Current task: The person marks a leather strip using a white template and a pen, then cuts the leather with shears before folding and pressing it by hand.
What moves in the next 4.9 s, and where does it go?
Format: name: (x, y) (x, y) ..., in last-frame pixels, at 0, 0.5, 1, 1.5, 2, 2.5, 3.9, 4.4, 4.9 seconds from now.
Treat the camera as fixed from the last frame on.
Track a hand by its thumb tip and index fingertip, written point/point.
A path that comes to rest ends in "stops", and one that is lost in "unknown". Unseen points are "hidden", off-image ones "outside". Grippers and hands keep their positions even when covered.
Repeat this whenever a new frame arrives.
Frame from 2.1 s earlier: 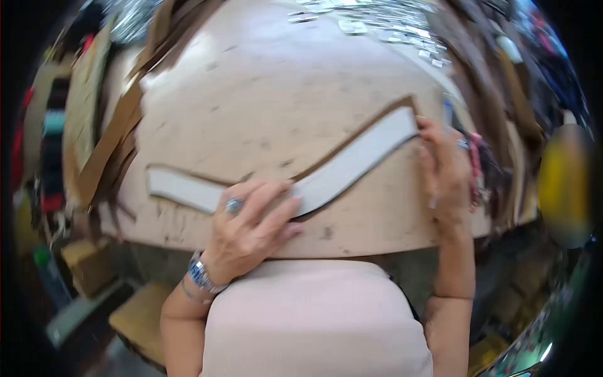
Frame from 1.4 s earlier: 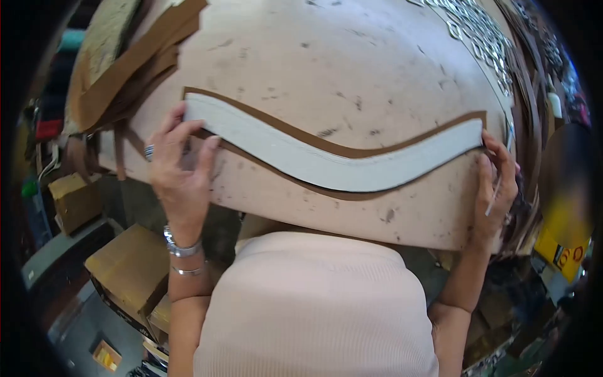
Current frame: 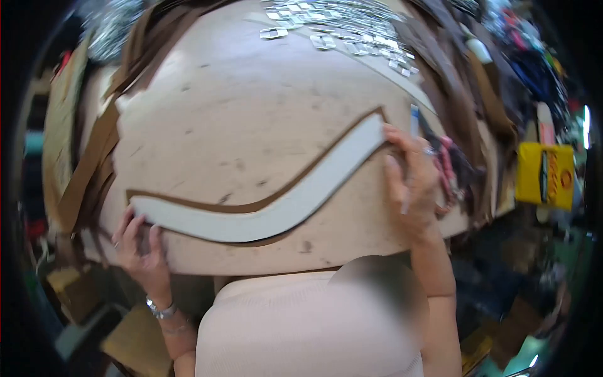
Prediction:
white curved template: (254, 226) (247, 226) (249, 225) (251, 225) (253, 224) (245, 225) (214, 239) (190, 241) (192, 246)
curved brown leather strip: (250, 208) (243, 208) (243, 207) (247, 207) (250, 206) (243, 207) (210, 224) (193, 253) (181, 227)
clear pen with blue tip: (412, 158) (408, 186) (412, 182) (409, 162) (407, 162) hidden (240, 138) (112, 177) (136, 204)
left hand: (152, 228)/(141, 216) (153, 226)/(137, 215) (150, 225)/(135, 211) (149, 222)/(136, 207) (148, 222)/(135, 206) (151, 223)/(136, 209) (174, 241)/(150, 217) (171, 239)/(152, 219) (157, 237)/(140, 220)
right hand: (392, 160)/(394, 134) (392, 156)/(387, 132) (391, 158)/(390, 133) (385, 161)/(390, 138) (387, 159)/(388, 137) (378, 161)/(376, 138) (218, 127)/(211, 119) (106, 193)/(115, 193) (128, 205)/(123, 196)

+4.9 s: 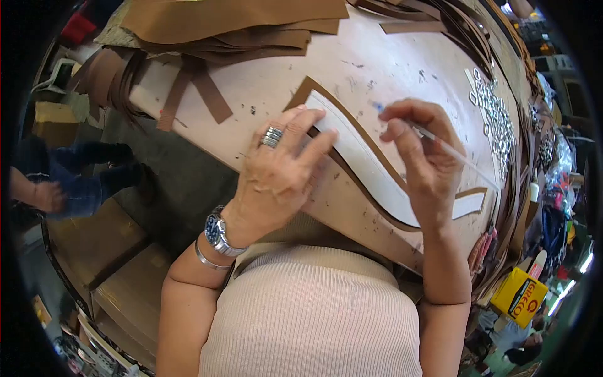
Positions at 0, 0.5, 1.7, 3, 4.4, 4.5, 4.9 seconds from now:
white curved template: (396, 201) (421, 213) (383, 202) (399, 206) (441, 205) (462, 201) (462, 199)
curved brown leather strip: (398, 179) (423, 197) (420, 196) (426, 197) (469, 206) (482, 201) (468, 221)
clear pen with blue tip: (435, 140) (386, 167) (479, 237) (471, 240) (507, 227) (508, 230) (501, 237)
left hand: (319, 159)/(328, 129) (279, 137)/(315, 111) (338, 166)/(358, 157) (387, 218)/(406, 214) (437, 217)/(455, 215) (455, 213)/(470, 211) (463, 209)/(477, 203)
right hand: (395, 119)/(393, 106) (342, 149)/(342, 144) (457, 218)/(455, 213) (440, 221)/(440, 219) (495, 207)/(493, 203) (496, 209)/(494, 205) (484, 221)/(483, 217)

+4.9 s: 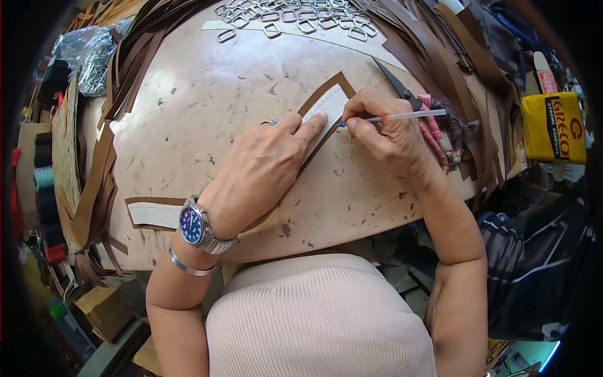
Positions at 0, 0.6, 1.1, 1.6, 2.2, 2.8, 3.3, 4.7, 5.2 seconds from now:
white curved template: (316, 123) (338, 102) (340, 96) (340, 96) (304, 152) (119, 183) stops
curved brown leather strip: (307, 156) (311, 100) (309, 100) (308, 101) (312, 107) (245, 207) (233, 238) (231, 201) (237, 201)
clear pen with blue tip: (392, 117) (408, 89) (391, 90) (388, 95) (403, 94) (380, 156) (382, 141) stops
left hand: (299, 145)/(321, 114) (296, 144)/(322, 119) (294, 147)/(333, 104) (294, 148)/(333, 106) (295, 169)/(297, 136) (233, 225)/(222, 196) (231, 235)/(236, 194) (118, 160)/(80, 124) (125, 151)/(96, 117)
right hand: (353, 121)/(352, 116) (369, 91)/(364, 94) (355, 83)/(356, 80) (356, 87)/(353, 82) (370, 78)/(369, 72) (381, 147)/(377, 126) (313, 226)/(301, 184) (261, 242)/(244, 230) (268, 243)/(252, 233)

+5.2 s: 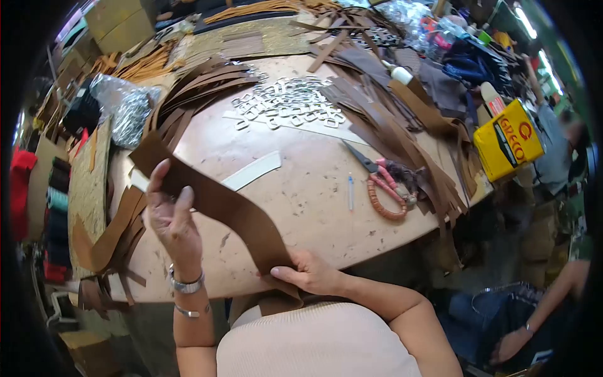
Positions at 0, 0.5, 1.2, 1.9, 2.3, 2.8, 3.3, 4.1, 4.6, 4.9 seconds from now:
curved brown leather strip: (258, 231) (245, 225) (211, 217) (218, 254) (226, 219) (256, 229) stops
left hand: (188, 190)/(167, 162) (188, 181)/(170, 155) (156, 170)/(134, 148) (176, 208)/(189, 185) (187, 211)/(198, 181) (221, 209)/(216, 202) (220, 209)/(214, 207) (229, 210)/(217, 193) (224, 209)/(216, 198) (230, 205)/(218, 193)
right hand: (276, 268)/(264, 262) (275, 274)/(265, 270) (284, 261)/(261, 233) (233, 247)/(225, 231) (237, 227)/(235, 213) (272, 242)/(285, 239) (269, 241)/(291, 241) (270, 237)/(287, 243) (271, 235)/(276, 222) (262, 229)/(261, 226)

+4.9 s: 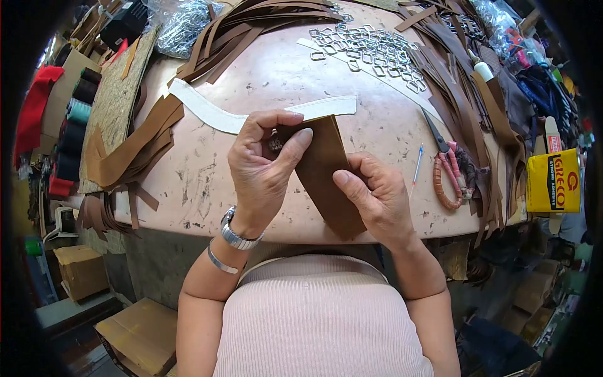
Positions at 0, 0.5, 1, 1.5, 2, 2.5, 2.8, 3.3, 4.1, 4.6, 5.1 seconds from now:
curved brown leather strip: (326, 175) (325, 175) (335, 192) (336, 187) (338, 183) (340, 185) (341, 186) (341, 188) (333, 202) (343, 209) (341, 211)
pink-handled shears: (445, 158) (445, 158) (446, 155) (454, 163) (372, 206) (371, 206) (371, 204) (370, 203) (452, 171) (457, 182) (457, 182)
left hand: (304, 133)/(294, 113) (317, 128)/(307, 91) (343, 165)/(338, 135) (338, 154)/(330, 125) (342, 157)/(332, 117) (347, 160)/(338, 116) (346, 161)/(337, 118) (351, 163)/(342, 117) (338, 177)/(356, 139) (349, 195)/(358, 162) (345, 195)/(353, 159)
right hand: (336, 173)/(330, 169) (342, 166)/(331, 163) (450, 166)/(460, 156) (459, 177)/(441, 164) (361, 255)/(357, 213) (346, 252)/(357, 205) (346, 232)/(358, 214) (350, 220)/(357, 214) (448, 179)/(456, 173) (385, 158)/(363, 170) (376, 161)/(351, 168)

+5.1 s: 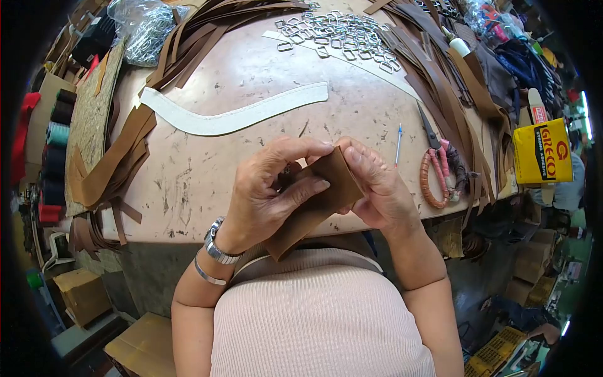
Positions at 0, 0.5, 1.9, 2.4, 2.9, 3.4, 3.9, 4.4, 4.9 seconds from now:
curved brown leather strip: (322, 202) (313, 202) (145, 161) (112, 155) stops
curved brown leather strip: hidden hidden hidden hidden hidden (487, 100) (487, 100) (540, 141) (316, 177)
left hand: (321, 185)/(324, 145) (264, 208)/(265, 184) (71, 201)/(61, 196) (60, 184)/(53, 177) (186, 155)/(188, 120) (252, 152)/(237, 115) (247, 150)/(239, 114) (245, 149)/(239, 111) (297, 181)/(293, 111)
right hand: (349, 145)/(324, 156) (366, 147)/(354, 153) (211, 71)/(200, 58) (179, 120)/(169, 112) (403, 129)/(402, 117) (479, 107)/(490, 100) (483, 101)/(487, 103) (554, 128)/(553, 124) (358, 139)/(373, 133)

